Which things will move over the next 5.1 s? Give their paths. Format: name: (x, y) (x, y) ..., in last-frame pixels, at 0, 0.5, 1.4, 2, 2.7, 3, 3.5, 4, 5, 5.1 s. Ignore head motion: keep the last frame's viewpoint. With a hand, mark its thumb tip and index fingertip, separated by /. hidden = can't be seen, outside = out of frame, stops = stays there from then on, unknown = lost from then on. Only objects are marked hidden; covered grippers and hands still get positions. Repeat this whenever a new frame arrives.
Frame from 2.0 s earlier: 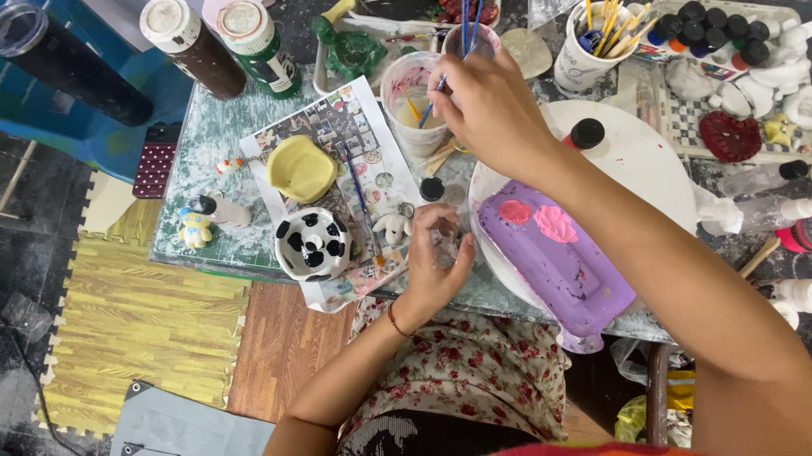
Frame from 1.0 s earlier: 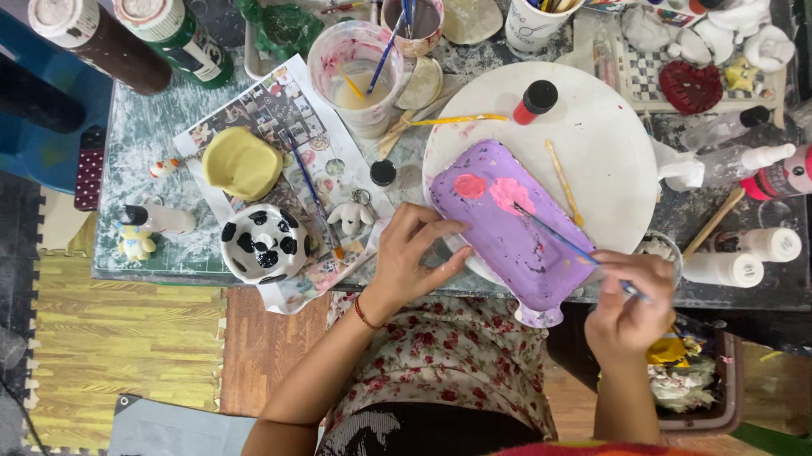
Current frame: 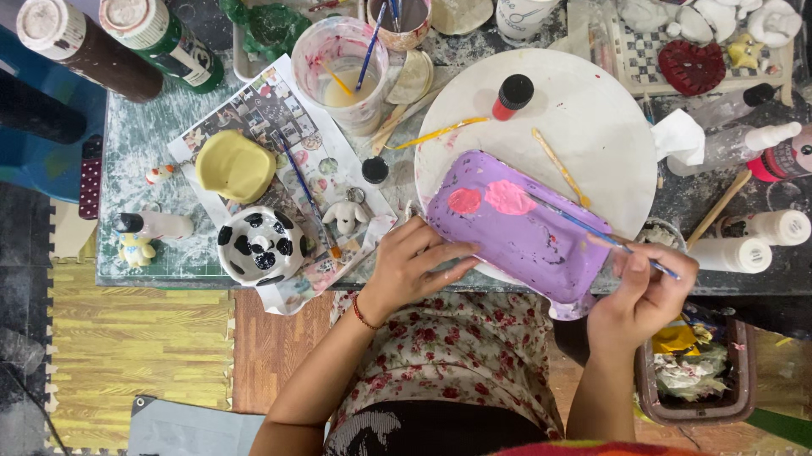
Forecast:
blue paintbrush with pink tip: (594, 231) (586, 234) (577, 259) (590, 256) (583, 261) (569, 261) (548, 266) (571, 266) (588, 269) (592, 272)
purple palette tray: (519, 227) (519, 227) (521, 227) (526, 228) (534, 228) stops
left hand: (472, 261)/(473, 247) (471, 260)/(471, 246) (469, 262)/(478, 249) (474, 260)/(449, 216) (470, 263)/(453, 231) (472, 260)/(458, 245) stops
right hand: (641, 256)/(643, 258) (634, 253)/(637, 255) (602, 286)/(614, 286) (621, 286)/(633, 285) (611, 289)/(625, 287) (596, 286)/(603, 291) (581, 304)/(591, 299) (597, 297)/(609, 295) (615, 296)/(631, 296) (620, 301)/(634, 301)

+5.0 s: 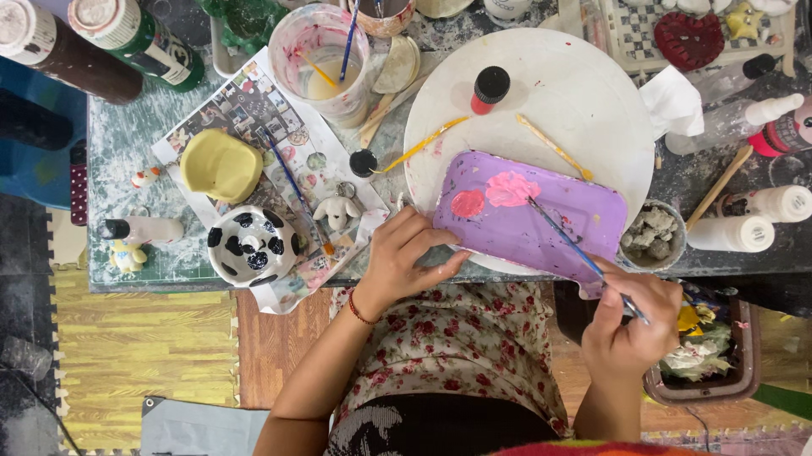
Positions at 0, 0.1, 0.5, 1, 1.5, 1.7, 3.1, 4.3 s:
blue paintbrush with pink tip: (584, 255) (588, 258) (579, 251) (585, 255) (605, 254) (590, 263) (549, 261) (569, 254)
left hand: (466, 250)/(450, 241) (464, 249)/(450, 240) (465, 254)/(454, 243) (469, 262)/(462, 250) (468, 263)/(472, 256) stops
right hand: (612, 282)/(629, 282) (617, 287)/(632, 286) (611, 279)/(626, 277) (612, 283)/(628, 283) (633, 289)/(652, 289) (622, 297)/(640, 289) (567, 298)/(580, 292) (594, 286)/(606, 283)

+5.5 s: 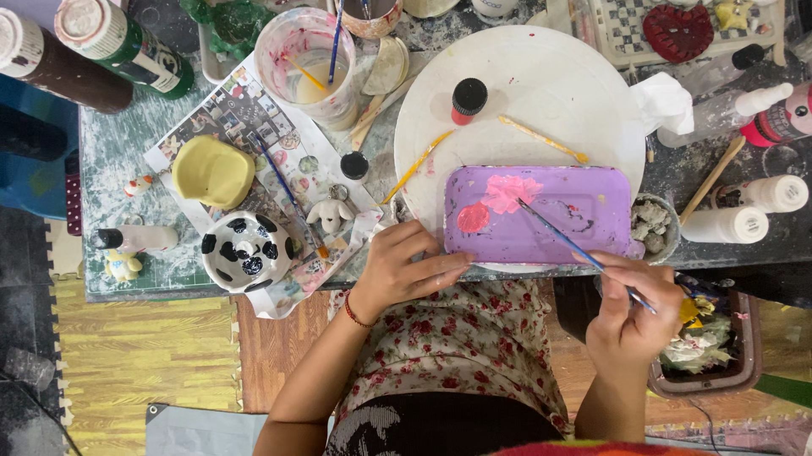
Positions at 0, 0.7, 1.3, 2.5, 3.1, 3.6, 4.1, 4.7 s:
blue paintbrush with pink tip: (581, 251) (574, 259) (571, 254) (625, 183) (339, 64) (518, 60) (568, 230) (581, 248)
purple palette tray: (538, 215) (537, 217) (538, 216) (504, 224) (494, 225) (494, 225) (502, 221) (519, 220)
round white turntable: (520, 149) (520, 149) (520, 149) (516, 161) (508, 161) (508, 161) (513, 157) (513, 156)
left hand: (461, 265)/(471, 259) (463, 264)/(471, 260) (464, 265)/(471, 261) (439, 248)/(416, 230) (415, 239)/(396, 227) (426, 245)/(409, 235) (427, 246)/(426, 235) (443, 268)/(454, 257)
right hand: (618, 281)/(631, 279) (607, 281)/(622, 281) (598, 284)/(616, 277) (685, 179)/(673, 189) (334, 73)/(340, 62) (588, 34)/(589, 46) (610, 248)/(619, 240) (616, 272)/(634, 267)

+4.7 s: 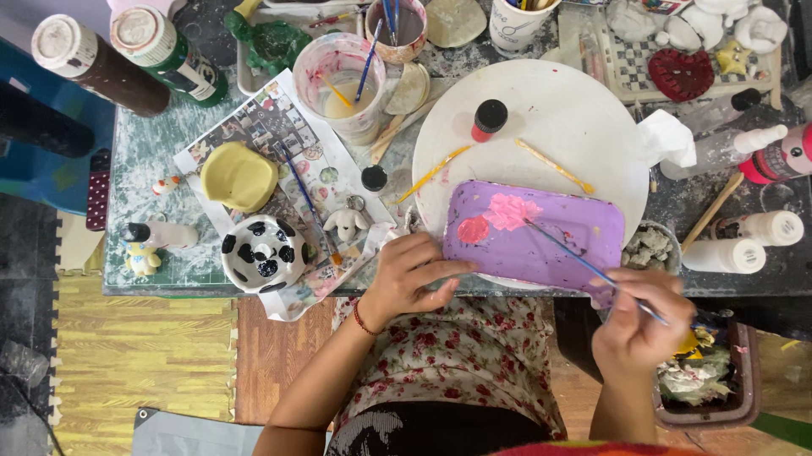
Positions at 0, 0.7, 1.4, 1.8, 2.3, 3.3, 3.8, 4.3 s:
blue paintbrush with pink tip: (590, 266) (568, 280) (568, 267) (584, 268) (592, 264) (596, 263) (599, 270) (584, 273)
right hand: (623, 291)/(640, 287) (598, 305)/(613, 300) (599, 298)/(616, 294) (612, 299)/(631, 291) (626, 291)/(640, 283) (637, 282)/(647, 279) (624, 304)/(643, 295) (619, 303)/(634, 297)

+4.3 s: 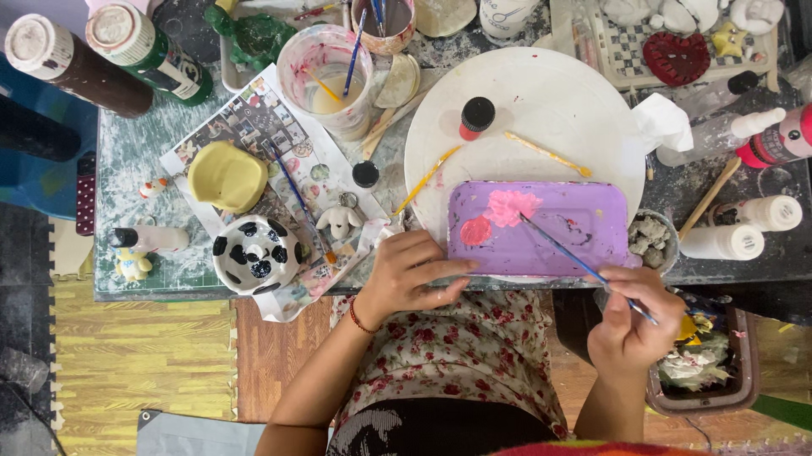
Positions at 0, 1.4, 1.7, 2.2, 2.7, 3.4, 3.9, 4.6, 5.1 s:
blue paintbrush with pink tip: (581, 263) (590, 262) (593, 263) (589, 267) (573, 266) (578, 247) (594, 255) (587, 259) (584, 256)
right hand: (617, 293)/(633, 286) (624, 297)/(644, 287) (624, 300)/(644, 292) (618, 298)/(639, 287) (598, 294)/(608, 285) (616, 280)/(631, 271) (635, 283)/(649, 277) (620, 289)/(638, 282) (617, 290)/(632, 280)

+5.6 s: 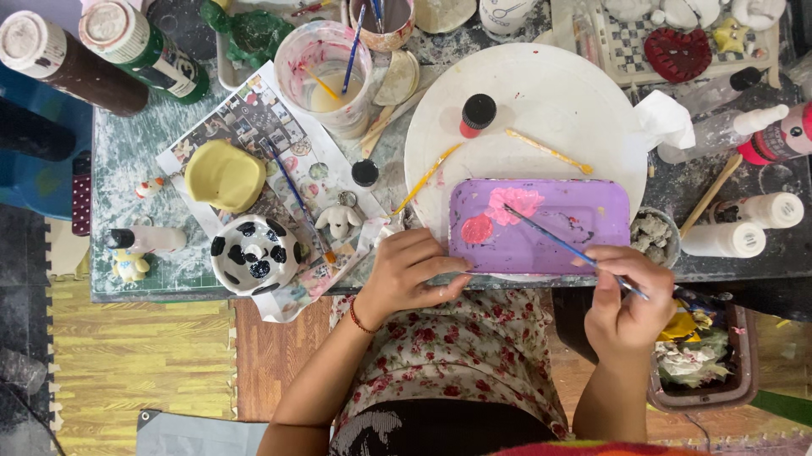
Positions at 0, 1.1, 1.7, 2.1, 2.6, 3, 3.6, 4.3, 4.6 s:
blue paintbrush with pink tip: (570, 247) (578, 243) (606, 244) (614, 248) (593, 240) (587, 233) (612, 246) (604, 257) (597, 259)
right hand: (609, 275)/(625, 267) (622, 265)/(635, 261) (654, 263)/(665, 260) (657, 264)/(670, 259) (635, 253)/(647, 255) (630, 247)/(644, 248) (653, 265)/(672, 260) (646, 281)/(666, 276) (636, 279)/(656, 274)

